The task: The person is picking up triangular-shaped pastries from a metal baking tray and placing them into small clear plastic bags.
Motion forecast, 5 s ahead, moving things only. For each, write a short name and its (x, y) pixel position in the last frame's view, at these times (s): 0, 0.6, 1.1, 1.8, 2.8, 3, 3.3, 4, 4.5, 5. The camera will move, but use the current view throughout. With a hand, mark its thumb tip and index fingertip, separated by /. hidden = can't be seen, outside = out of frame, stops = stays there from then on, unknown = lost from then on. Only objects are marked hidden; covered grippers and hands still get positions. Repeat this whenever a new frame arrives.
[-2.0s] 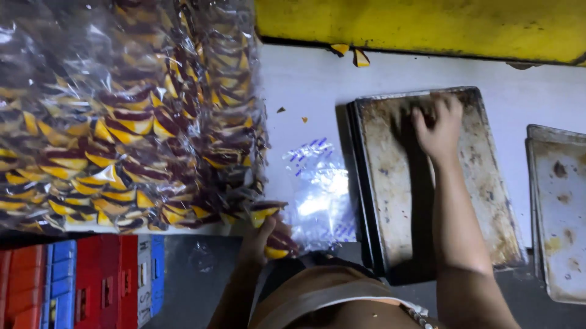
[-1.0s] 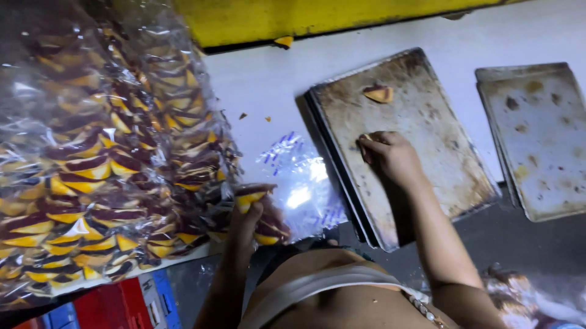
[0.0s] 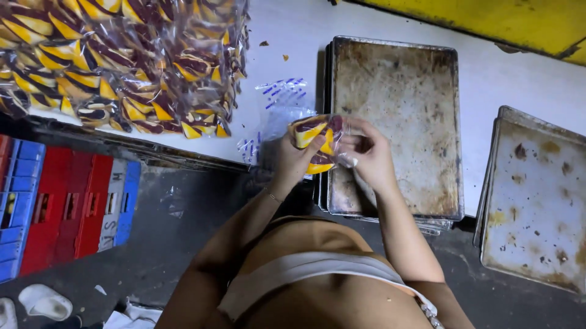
clear plastic pastry bag: (317, 143) (252, 136) (203, 106) hidden hidden hidden hidden hidden hidden hidden
clear plastic pastry bag: hidden hidden hidden hidden (294, 155) (310, 196) (315, 216) (253, 198) (275, 207) (322, 222)
stained metal baking tray: (396, 128) (396, 128) (396, 128) (392, 135) (536, 215) (537, 223) stops
triangular pastry: hidden hidden hidden hidden (349, 190) (349, 190) (349, 190) (349, 190) (349, 190) (313, 206)
triangular pastry: hidden hidden hidden hidden (370, 197) (370, 197) (370, 197) (370, 197) (364, 195) (337, 206)
left hand: (326, 138)/(313, 129) (235, 122)/(245, 118) (223, 122)/(225, 113) (283, 121)/(285, 125) (300, 168)/(301, 166) (309, 195)/(327, 193) (316, 198)/(317, 195) (243, 175)/(259, 182) (264, 183)/(284, 186) (350, 258)/(371, 250)
right hand: (333, 150)/(340, 120) (283, 119)/(303, 104) (210, 66)/(211, 63) (380, 212)/(369, 230) (537, 287)/(546, 298) (475, 238)/(494, 226) (319, 211)/(323, 201) (339, 199)/(353, 183) (356, 201)/(367, 197) (327, 238)/(329, 227)

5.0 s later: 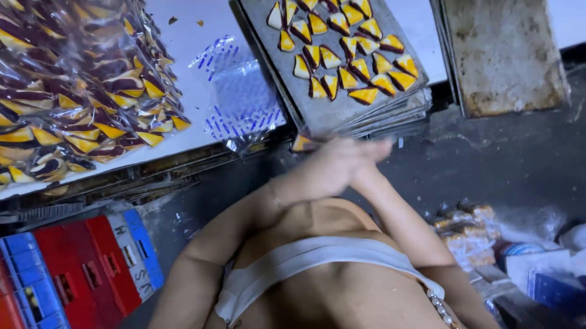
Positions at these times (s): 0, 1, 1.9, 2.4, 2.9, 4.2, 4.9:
clear plastic pastry bag: (316, 146) (291, 156) (317, 156) (252, 148) (262, 154) (233, 147) (158, 129)
triangular pastry: (303, 143) (280, 168) hidden hidden hidden hidden hidden
triangular pastry: (321, 125) (284, 171) (323, 175) (255, 166) (269, 170) (252, 165) hidden
triangular pastry: (363, 95) (351, 103) (307, 140) hidden hidden hidden hidden
triangular pastry: (384, 85) (384, 85) (306, 145) (227, 142) (242, 146) (229, 139) hidden
triangular pastry: (317, 89) (317, 89) (317, 89) (317, 85) (313, 103) hidden hidden
triangular pastry: (330, 86) (330, 86) (330, 86) (324, 90) (319, 95) (245, 144) hidden
left hand: (354, 156)/(368, 139) (273, 143)/(278, 143) (328, 147)/(318, 134) (233, 141)/(242, 139) (247, 145)/(260, 143) (239, 132)/(233, 127) (176, 125)/(171, 117)
right hand: (331, 163)/(327, 152) (351, 115)/(363, 103) (319, 147)/(318, 137) (316, 94)/(323, 84) (325, 95)/(324, 84) (250, 145)/(249, 130) (186, 99)/(183, 105)

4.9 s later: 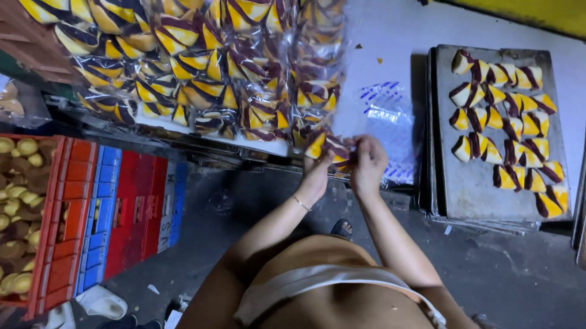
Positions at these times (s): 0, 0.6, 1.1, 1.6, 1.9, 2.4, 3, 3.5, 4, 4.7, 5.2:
clear plastic pastry bag: (330, 149) (314, 123) hidden hidden hidden hidden hidden hidden hidden hidden hidden
clear plastic pastry bag: hidden hidden (371, 162) (441, 201) (414, 223) (439, 234) (436, 227) (514, 254) (458, 223) (434, 215) (451, 218)
triangular pastry: (503, 178) (503, 178) (503, 178) (503, 178) (503, 178) (488, 199) (482, 191) hidden hidden hidden hidden
triangular pastry: (516, 176) (516, 176) (516, 176) (516, 176) (516, 176) (516, 176) (487, 190) (503, 255) (436, 230) (417, 228) (428, 231)
triangular pastry: (548, 207) (548, 207) (548, 207) (548, 207) (548, 207) (548, 207) (548, 207) (548, 207) (548, 207) (548, 207) (526, 222)
triangular pastry: (558, 196) (558, 196) (558, 196) (558, 196) (558, 196) (558, 196) (558, 196) (558, 196) (558, 196) (557, 194) (533, 230)
left hand: (334, 148)/(322, 134) (328, 161)/(333, 158) (379, 151)/(376, 151) (435, 213)/(438, 210) (403, 201)/(414, 204) (421, 225)/(441, 222) (427, 214)/(440, 206) (517, 230)/(519, 212) (455, 209)/(445, 204) (428, 201)/(420, 200) (443, 204)/(437, 201)
right hand: (365, 136)/(355, 138) (334, 102)/(347, 83) (382, 161)/(385, 148) (441, 166)/(437, 166) (488, 187)/(488, 173) (478, 200)/(494, 188) (481, 200)/(490, 192) (496, 264)/(509, 249) (526, 228)/(517, 217) (542, 198)/(560, 192) (517, 233)/(535, 226)

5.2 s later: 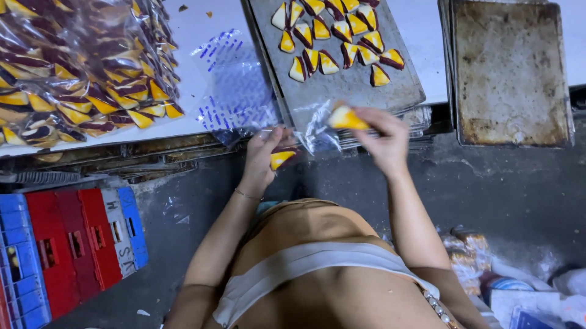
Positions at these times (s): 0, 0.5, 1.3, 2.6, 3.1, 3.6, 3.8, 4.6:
clear plastic pastry bag: (300, 139) (279, 139) (261, 131) (280, 127) (254, 110) (206, 44) (195, 28) (185, 14)
triangular pastry: (281, 159) (274, 161) (265, 152) (283, 150) (269, 130) (218, 69) (195, 48) (193, 38)
triangular pastry: (344, 113) (334, 133) hidden hidden hidden hidden hidden hidden
triangular pastry: (348, 119) (349, 127) (250, 122) (263, 119) (242, 97) (185, 30) (158, 11) outside
triangular pastry: (297, 69) (297, 69) (297, 69) (307, 115) hidden hidden hidden hidden
triangular pastry: (349, 55) (349, 55) (349, 55) (309, 117) hidden hidden hidden hidden
left hand: (282, 128)/(285, 128) (274, 128)/(277, 125) (266, 124)/(266, 124) (276, 120)/(271, 113) (248, 85)/(257, 90) (201, 33)/(220, 34) (165, 14)/(199, 16) outside/(198, 5)
right hand: (347, 128)/(354, 115) (344, 140)/(349, 121) (275, 114)/(280, 100) (312, 112)/(312, 92) (266, 104)/(272, 109) (217, 51)/(211, 44) outside outside

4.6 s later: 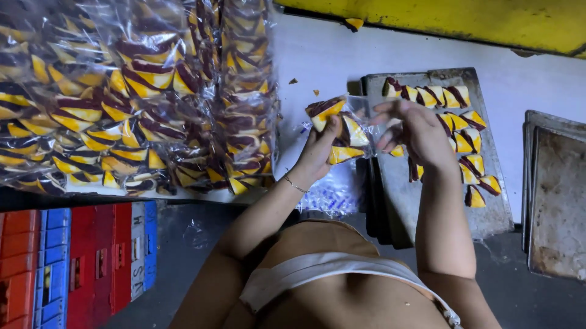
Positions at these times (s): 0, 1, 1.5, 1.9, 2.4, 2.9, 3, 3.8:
clear plastic pastry bag: (341, 130) (376, 194) (372, 157) outside outside hidden hidden hidden
triangular pastry: (344, 154) (385, 211) hidden hidden hidden hidden hidden hidden
triangular pastry: (325, 112) (354, 176) hidden hidden hidden hidden hidden hidden
left hand: (339, 111)/(341, 111) (378, 174)/(384, 160) (367, 163)/(355, 131) outside outside (362, 168)/(358, 165) (345, 189)/(343, 187) (369, 213)/(369, 213)
right hand: (397, 112)/(372, 112) (404, 214)/(401, 191) (411, 148)/(399, 149) (412, 125)/(402, 126) (433, 193)/(428, 190) (435, 174)/(428, 172) (407, 171)/(400, 170) (395, 199)/(396, 209)

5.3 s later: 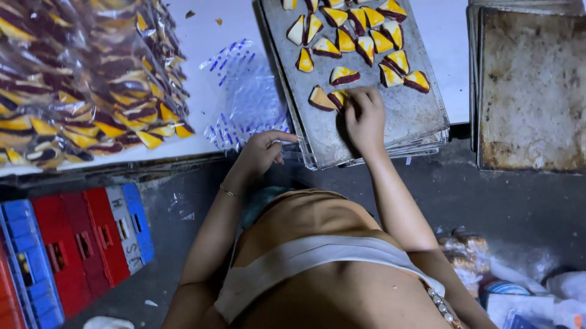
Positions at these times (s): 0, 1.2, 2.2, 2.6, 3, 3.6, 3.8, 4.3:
clear plastic pastry bag: (288, 157) (287, 116) (260, 114) (265, 137) (273, 140) (252, 117) (239, 116) (247, 110)
triangular pastry: (339, 100) hidden (244, 132) (261, 163) (265, 168) (256, 141) (231, 138) (238, 133)
triangular pastry: (344, 76) (344, 76) (335, 86) (340, 102) (337, 98) hidden hidden hidden
triangular pastry: (389, 77) (389, 77) (389, 77) (376, 87) (342, 97) (233, 111) (209, 105) (217, 98)
triangular pastry: (304, 61) (304, 61) (304, 61) (304, 61) (304, 61) (304, 61) (308, 63) (302, 78)
triangular pastry: (326, 48) (326, 48) (326, 48) (326, 48) (326, 48) (326, 48) (326, 48) (303, 72)
left hand: (277, 146)/(295, 137) (310, 124)/(323, 123) (250, 103)/(249, 99) (262, 132)/(259, 128) (262, 136)/(260, 133) (260, 105)/(251, 105) (226, 103)/(231, 110) (231, 101)/(241, 107)
right hand: (348, 105)/(344, 94) (290, 130)/(288, 126) (336, 83)/(342, 79) (376, 93)/(377, 85) (338, 108)/(341, 92) (278, 100)/(283, 88) (304, 61)/(312, 57) (306, 82)/(308, 72)

